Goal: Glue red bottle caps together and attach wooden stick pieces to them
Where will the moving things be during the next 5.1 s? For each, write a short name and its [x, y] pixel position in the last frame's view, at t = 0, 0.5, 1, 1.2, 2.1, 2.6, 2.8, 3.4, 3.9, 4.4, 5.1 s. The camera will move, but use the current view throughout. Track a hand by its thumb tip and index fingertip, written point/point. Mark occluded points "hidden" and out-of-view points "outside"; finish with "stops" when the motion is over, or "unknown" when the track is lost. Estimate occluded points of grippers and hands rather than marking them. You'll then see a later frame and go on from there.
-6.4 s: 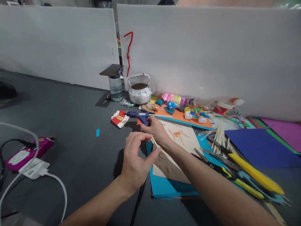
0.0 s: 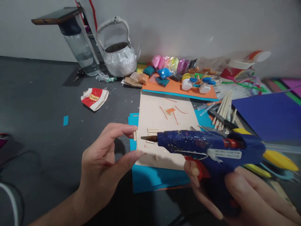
blue hot glue gun: hidden [167, 111] [114, 99] [115, 103] stops
short wooden stick piece: [136, 140] [128, 135] [116, 123] [137, 137] [151, 157] stops
left hand: [137, 148]/[136, 128] [130, 143]/[124, 125] [119, 131]/[110, 115] [136, 144]/[135, 129] [151, 160]/[152, 152] [150, 162]/[150, 151] [149, 160]/[151, 154] [151, 160]/[151, 154] [150, 160]/[151, 154] [148, 160]/[150, 148] [147, 159]/[148, 150]

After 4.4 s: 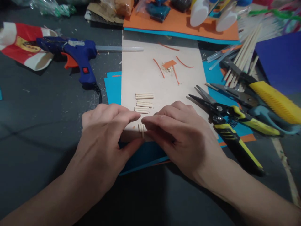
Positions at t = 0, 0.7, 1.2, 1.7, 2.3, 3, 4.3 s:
short wooden stick piece: [142, 131] [142, 131] [142, 130] [142, 130] [142, 129] [158, 141] [164, 145]
short wooden stick piece: [145, 128] [145, 129] [145, 129] [144, 129] [147, 128] [164, 140] [174, 148]
left hand: [139, 134]/[141, 119] [137, 133]/[139, 122] [138, 132]/[141, 125] [140, 133]/[142, 128] [140, 134]/[134, 134] [141, 134]/[141, 141] [152, 140]/[145, 155]
right hand: [151, 126]/[147, 131] [150, 129]/[149, 136] [149, 128]/[146, 129] [150, 128]/[147, 131] [156, 126]/[151, 130] [170, 135]/[166, 147] [164, 152]/[161, 141]

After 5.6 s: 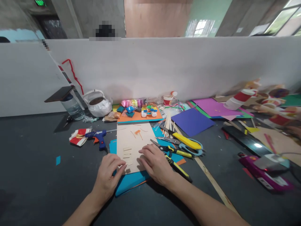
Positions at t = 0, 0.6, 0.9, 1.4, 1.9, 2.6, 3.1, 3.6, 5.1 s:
black and yellow shears: [166, 149] [166, 149] [166, 149] [166, 149] [166, 149] [166, 149] [166, 149] [165, 153] [152, 170]
short wooden stick piece: [128, 169] [115, 155] [126, 159] [126, 158] [126, 161] [133, 168] [136, 154] [136, 150] [133, 160]
short wooden stick piece: hidden hidden hidden hidden [145, 157] [134, 167] hidden hidden hidden
left hand: [123, 164]/[125, 166] [114, 155]/[114, 157] [124, 160]/[124, 163] [123, 159]/[124, 162] [123, 161]/[122, 162] [131, 167]/[132, 166] [137, 152]/[138, 155] [138, 150]/[141, 150] [128, 162]/[134, 160]
right hand: [140, 158]/[138, 155] [133, 177]/[135, 177] [142, 156]/[142, 158] [148, 148]/[148, 149] [148, 156]/[150, 160] [135, 167]/[134, 168] [151, 158]/[151, 155] [177, 167]/[174, 152] [157, 178]/[151, 168]

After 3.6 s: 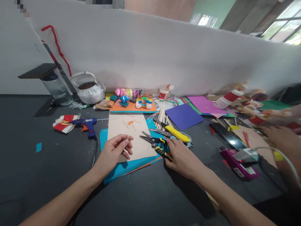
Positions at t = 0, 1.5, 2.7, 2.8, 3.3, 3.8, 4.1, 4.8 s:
black and yellow shears: [157, 143] [142, 157] [143, 157] [144, 158] [145, 156] [144, 158] [146, 154] [143, 159]
short wooden stick piece: [129, 139] [125, 149] [125, 150] [125, 150] [124, 147] [122, 147] [124, 147] [124, 150]
left hand: [131, 139]/[134, 139] [120, 151]/[126, 149] [123, 149]/[126, 158] [123, 149]/[125, 159] [123, 146]/[126, 148] [123, 148]/[125, 154] [122, 146]/[126, 150] [123, 148]/[126, 157]
right hand: [167, 157]/[165, 143] [148, 166]/[143, 157] [149, 166]/[145, 159] [150, 165]/[146, 160] [150, 165]/[146, 156] [150, 165]/[148, 162] [148, 164]/[147, 158] [148, 168]/[145, 163]

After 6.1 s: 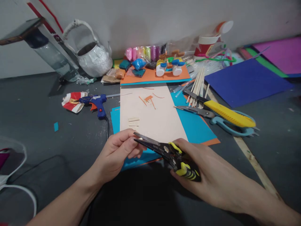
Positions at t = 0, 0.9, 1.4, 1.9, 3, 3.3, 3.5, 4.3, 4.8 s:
black and yellow shears: [169, 153] [172, 153] [181, 137] [169, 146] [170, 151] [170, 149] [172, 149] [172, 152] [172, 153]
short wooden stick piece: [139, 139] [137, 139] [129, 129] [132, 134] [142, 138] [141, 139] [140, 136] [142, 142] [142, 143]
left hand: [137, 136]/[143, 146] [139, 137]/[143, 147] [130, 127]/[133, 133] [135, 132]/[133, 133] [144, 138]/[146, 143] [141, 138]/[143, 145] [139, 137]/[144, 142] [142, 140]/[146, 150] [139, 140]/[145, 152]
right hand: [178, 167]/[173, 159] [183, 166]/[179, 159] [177, 153]/[181, 147] [175, 158]/[172, 147] [181, 164]/[176, 157] [180, 161]/[177, 157] [179, 163]/[174, 153] [183, 164]/[179, 161] [182, 168]/[176, 160]

